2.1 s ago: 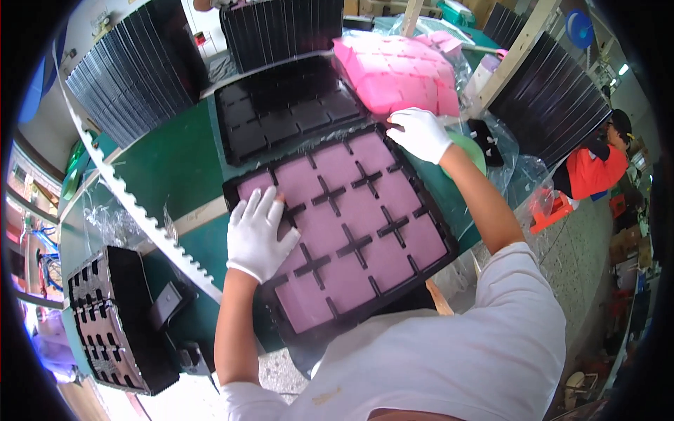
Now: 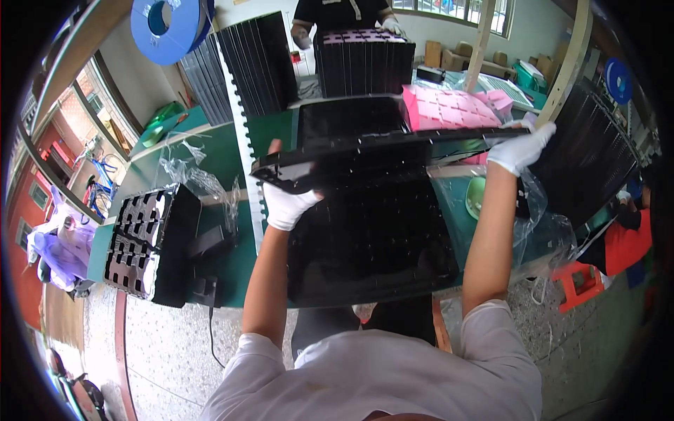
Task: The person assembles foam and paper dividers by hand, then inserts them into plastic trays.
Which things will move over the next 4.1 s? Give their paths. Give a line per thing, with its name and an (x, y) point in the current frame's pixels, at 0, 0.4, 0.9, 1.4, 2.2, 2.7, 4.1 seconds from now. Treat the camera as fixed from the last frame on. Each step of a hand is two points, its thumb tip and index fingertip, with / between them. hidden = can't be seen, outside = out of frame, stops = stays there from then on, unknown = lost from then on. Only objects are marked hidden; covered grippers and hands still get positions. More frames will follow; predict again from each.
black plastic tray lined with pink foam: (390, 153) (357, 111) (370, 113) (349, 119) (345, 101) (352, 138) (352, 138)
long white notched strip of adhesive tabs: (245, 153) (245, 153) (245, 153) (245, 153) (245, 153) (245, 153) (297, 190)
left hand: (322, 192)/(280, 151) (274, 108)/(270, 103) (295, 38)/(288, 35) (280, 153)/(268, 141) (264, 104)/(277, 111) (309, 204)/(317, 198) (330, 274)/(315, 222)
right hand: (548, 121)/(508, 114) (476, 68)/(463, 68) (396, 30)/(408, 38) (437, 143)/(433, 136) (425, 95)/(420, 95) (430, 171)/(431, 167) (328, 263)/(343, 242)

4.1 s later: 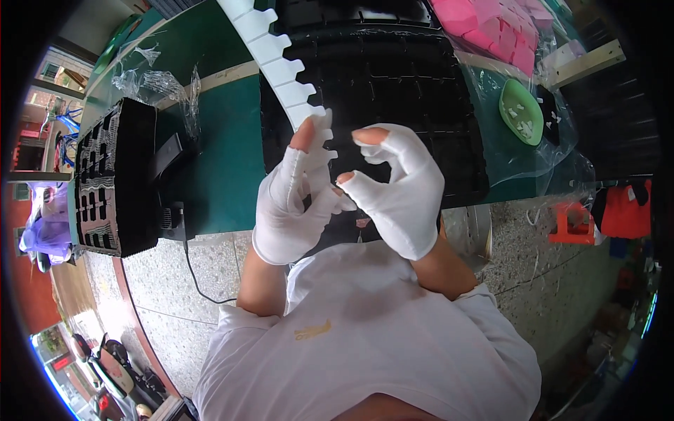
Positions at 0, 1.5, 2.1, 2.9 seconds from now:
long white notched strip of adhesive tabs: (276, 65) (281, 55) (298, 57) (235, 56)
small white adhesive tab: hidden (406, 58) (434, 64) (434, 64)
small white adhesive tab: hidden hidden (334, 105) (451, 169)
left hand: (332, 190)/(309, 117) (324, 176)/(300, 105) (326, 114)/(274, 49) (302, 94)/(316, 82)
right hand: (332, 180)/(355, 147) (404, 64)/(409, 58) (332, 137)/(335, 127) (454, 169)/(464, 166)

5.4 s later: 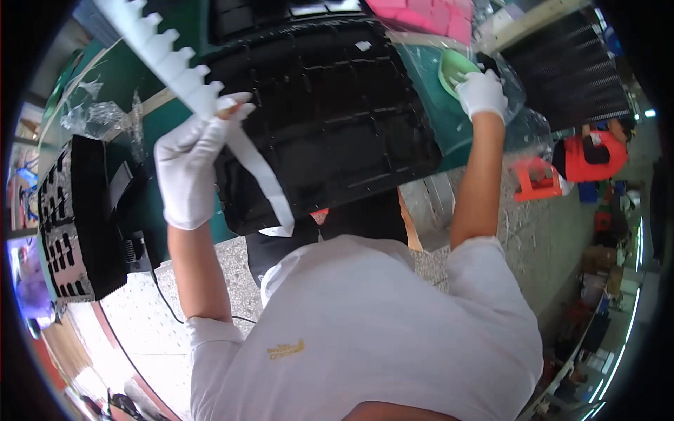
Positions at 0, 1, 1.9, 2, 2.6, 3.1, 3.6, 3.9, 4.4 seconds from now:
long white notched strip of adhesive tabs: (174, 65) (203, 66) (239, 61) (241, 61) (183, 70) (171, 90) (183, 88) (228, 74) (262, 110)
small white adhesive tab: hidden hidden (251, 118) (253, 118) (228, 52) (242, 83) (231, 80) stops
left hand: (222, 120)/(236, 106) (234, 104)/(263, 93) (259, 124)/(265, 110) (261, 124)/(267, 110) (193, 123)/(201, 113) (180, 141)/(185, 132) (178, 152)/(181, 152) (235, 163)/(231, 157) (288, 225)/(261, 191)
right hand: (467, 61)/(466, 61) (400, 136)/(419, 126) (253, 125)/(261, 117) (255, 123)/(264, 110) (245, 49)/(248, 46) (241, 86)/(251, 65) (197, 144)/(203, 81) (226, 128)/(232, 110) (267, 164)/(265, 151)

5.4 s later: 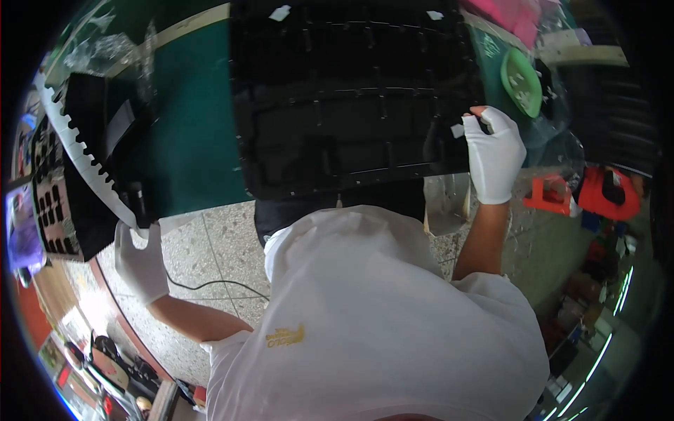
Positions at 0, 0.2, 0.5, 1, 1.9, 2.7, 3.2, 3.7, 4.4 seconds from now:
long white notched strip of adhesive tabs: (84, 163) (124, 70) stops
left hand: (141, 229)/(124, 222) (113, 267)/(88, 235) (294, 141)/(281, 120) (207, 104)/(206, 92) (227, 108)/(218, 94) (242, 104)/(228, 91) (245, 109)/(230, 93) (249, 107)/(233, 91) (253, 109)/(236, 92)
right hand: (463, 120)/(472, 113) (458, 134)/(473, 130) (451, 140)/(461, 139) (467, 143)/(471, 130) (464, 30)/(463, 22) (286, 20)/(299, 16) (293, 18)/(294, 19) (296, 10)/(308, 2) outside

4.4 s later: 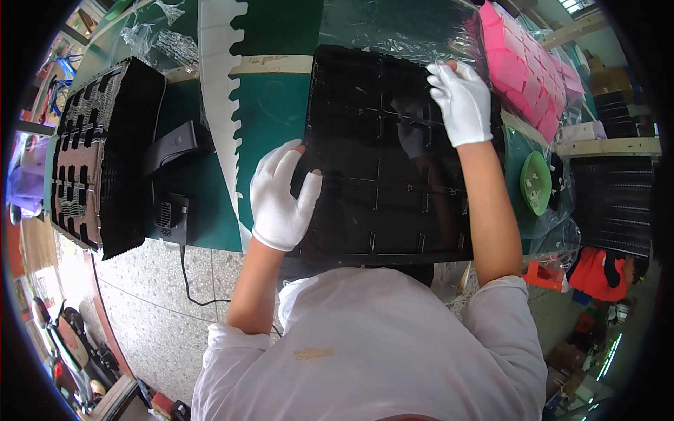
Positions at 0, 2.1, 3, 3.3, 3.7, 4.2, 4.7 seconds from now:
pink foam sheet with cross slots: hidden (534, 113) (390, 189) (403, 170) (403, 165) stops
left hand: (315, 175)/(300, 153) (498, 85)/(491, 77) (324, 220)/(335, 182) (340, 160)/(343, 131) (328, 162)/(335, 130) (323, 160)/(329, 132) (318, 161)/(330, 126)
right hand: (440, 66)/(440, 67) (490, 194)/(500, 197) (472, 153)/(477, 122) (485, 168)/(504, 141) (483, 180)/(499, 148) stops

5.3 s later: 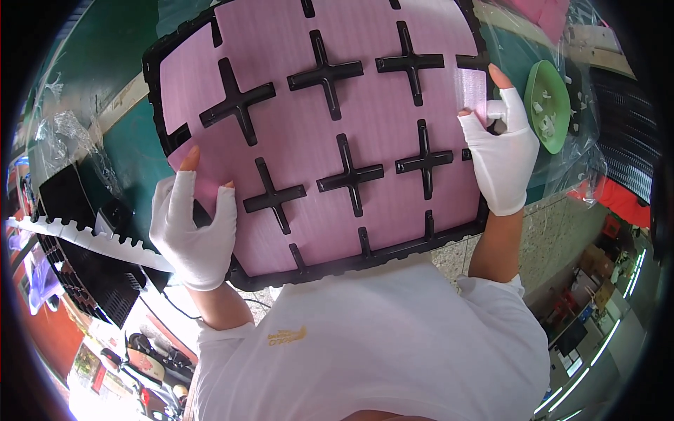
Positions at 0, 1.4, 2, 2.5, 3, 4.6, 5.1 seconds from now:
left hand: (219, 188)/(197, 149) (365, 200)/(364, 113) (318, 87)/(296, 25) (258, 99)/(242, 30) (265, 108)/(213, 57) (241, 75)/(195, 55) (240, 77)/(204, 61)
right hand: (465, 113)/(486, 66) (412, 183)/(431, 103) (376, 92)/(403, 10) (376, 75)/(406, 1) (379, 84)/(402, 14) outside outside

